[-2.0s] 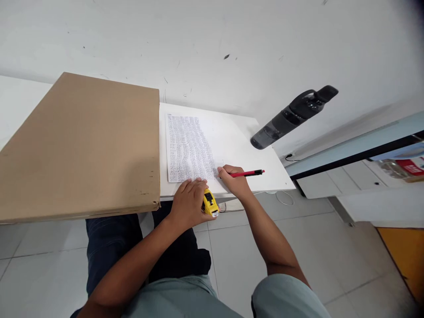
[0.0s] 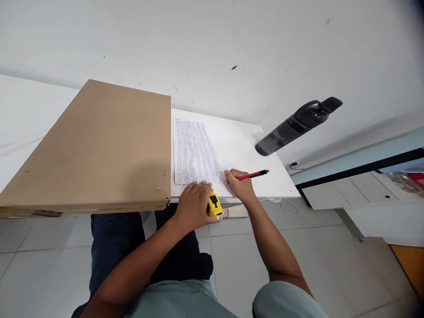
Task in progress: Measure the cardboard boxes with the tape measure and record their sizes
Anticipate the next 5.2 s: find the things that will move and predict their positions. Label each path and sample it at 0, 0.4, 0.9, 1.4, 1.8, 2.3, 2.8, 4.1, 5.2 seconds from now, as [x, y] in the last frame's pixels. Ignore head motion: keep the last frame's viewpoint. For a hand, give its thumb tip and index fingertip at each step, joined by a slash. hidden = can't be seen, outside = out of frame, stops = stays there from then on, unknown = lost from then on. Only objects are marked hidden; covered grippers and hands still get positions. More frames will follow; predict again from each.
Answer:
cardboard box with yellow tape: [105, 150] [105, 150] [105, 150] [105, 150] [105, 150] [105, 150] [105, 150] [105, 150] [66, 177]
yellow tape measure: [215, 206] [213, 205] [182, 305] [152, 303] [156, 268] [146, 268] [215, 219] [208, 212] [206, 188]
red and black pen: [250, 176] [249, 179] [212, 175] [207, 168] stops
left hand: [218, 214]/[214, 189] [220, 217]/[214, 191] outside/[199, 277] outside/[156, 271] [164, 301]/[154, 252] [127, 294]/[127, 275] outside [54, 277]/[40, 300] outside
right hand: [225, 172]/[231, 184] [227, 168]/[223, 178] [221, 176]/[222, 162] [165, 265]/[165, 241] [162, 277]/[151, 260] [144, 291]/[146, 261] [214, 229]/[216, 201] [211, 222]/[209, 188] [212, 190]/[208, 189]

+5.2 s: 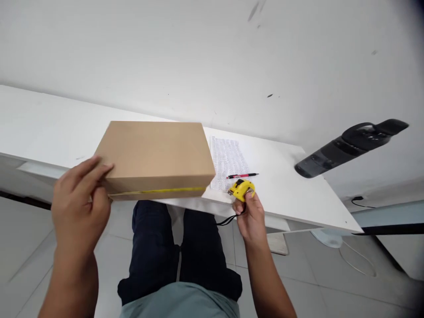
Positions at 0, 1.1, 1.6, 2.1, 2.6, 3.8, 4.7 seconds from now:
cardboard box with yellow tape: [156, 160] [173, 156] [173, 156] [173, 156] [173, 156] [191, 161] [174, 149]
yellow tape measure: [242, 189] [265, 190] [250, 170] [245, 212] [245, 132] [260, 173] [290, 184]
left hand: [102, 183]/[113, 162] [104, 179]/[101, 170] [114, 166]/[111, 152] unknown
right hand: [248, 190]/[244, 192] [262, 203]/[276, 179] [249, 179]/[261, 156] [251, 218]/[249, 192] [241, 156]/[254, 137] [270, 181]/[265, 167] [290, 199]/[294, 165]

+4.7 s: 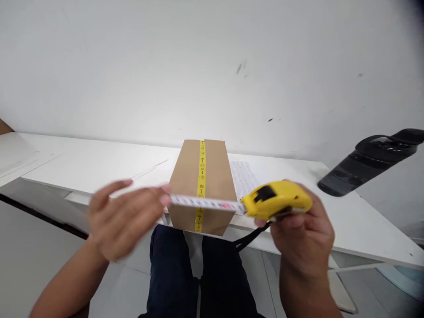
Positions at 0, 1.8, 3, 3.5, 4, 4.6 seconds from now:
yellow tape measure: [276, 201] [260, 274] [265, 241] [249, 222] stops
red and black pen: [259, 194] [259, 194] [246, 199] [273, 168] stops
handwritten sheet of paper: [247, 177] [247, 177] [247, 177] [253, 183] [254, 178] [252, 178]
left hand: [164, 205]/[162, 200] [188, 302]/[204, 300] [279, 258]/[278, 228] [258, 235]/[257, 213] stops
right hand: [285, 215]/[285, 185] [273, 277]/[258, 268] [265, 207]/[260, 205] [262, 157]/[260, 165] [257, 162]/[260, 170] [255, 163]/[256, 168]

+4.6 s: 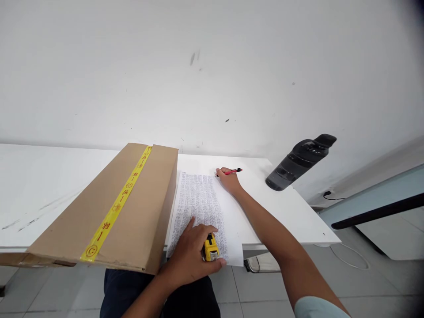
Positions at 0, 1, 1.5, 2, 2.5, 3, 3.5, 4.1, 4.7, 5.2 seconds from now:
yellow tape measure: [211, 248] [212, 248] [211, 248] [211, 247] [210, 248] [212, 244] [206, 228] [207, 229] [208, 234] [218, 285]
red and black pen: [230, 172] [230, 172] [231, 172] [230, 171] [233, 170] [234, 181] [234, 176] [222, 183] [204, 172] [198, 186]
handwritten sheet of paper: [205, 212] [205, 212] [205, 212] [206, 212] [204, 212] [205, 218] [208, 212] [208, 212] [207, 214] [188, 249]
left hand: [221, 264]/[218, 235] [222, 265]/[218, 236] [223, 265]/[219, 236] [222, 265]/[218, 235] [224, 266]/[218, 234] [225, 263]/[208, 215] [214, 238]/[202, 209] [215, 236]/[214, 219] [216, 243]/[217, 231] [232, 313]/[229, 292]
right hand: [215, 168]/[216, 174] [217, 169]/[220, 177] [218, 170]/[222, 177] [218, 169]/[223, 176] [219, 168]/[219, 167] [219, 169]/[218, 172] [221, 167]/[219, 169] [221, 175]/[214, 171] [217, 175]/[213, 171] [230, 227]/[217, 208]

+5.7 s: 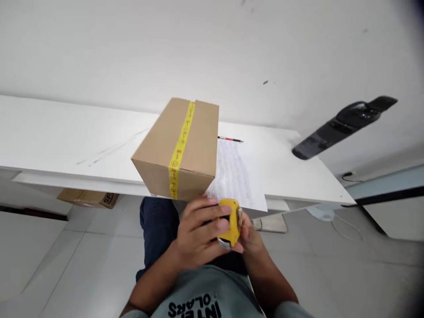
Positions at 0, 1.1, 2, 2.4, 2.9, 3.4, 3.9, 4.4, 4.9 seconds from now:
yellow tape measure: [229, 222] [231, 235] [279, 192] [249, 162] [254, 160] [233, 227] [241, 170] [254, 174] [239, 176]
left hand: [240, 254]/[230, 228] [229, 237]/[240, 211] [94, 167]/[94, 161] [114, 161]/[127, 145] [130, 162]/[129, 155] [220, 247]/[211, 255] [195, 177]/[195, 157] [185, 216]/[188, 208] [137, 213]/[142, 215]

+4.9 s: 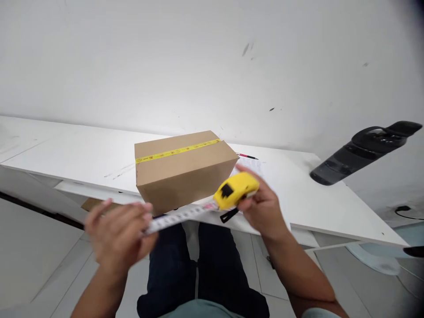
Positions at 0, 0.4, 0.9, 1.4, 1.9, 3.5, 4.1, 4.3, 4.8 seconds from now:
yellow tape measure: [236, 190] [250, 138] [243, 138] [264, 191] [224, 219] [218, 213] [246, 161] [246, 162] [248, 221]
left hand: [147, 216]/[152, 218] [106, 181]/[105, 170] [138, 188]/[138, 169] [153, 235]/[159, 238] [191, 253]/[168, 228] unknown
right hand: [237, 198]/[238, 166] [250, 142]/[252, 131] [244, 144]/[246, 129] [265, 197]/[266, 164] [227, 220]/[231, 191] [222, 222]/[227, 200] [248, 167]/[249, 150] [247, 168]/[248, 151] [253, 227]/[252, 205]

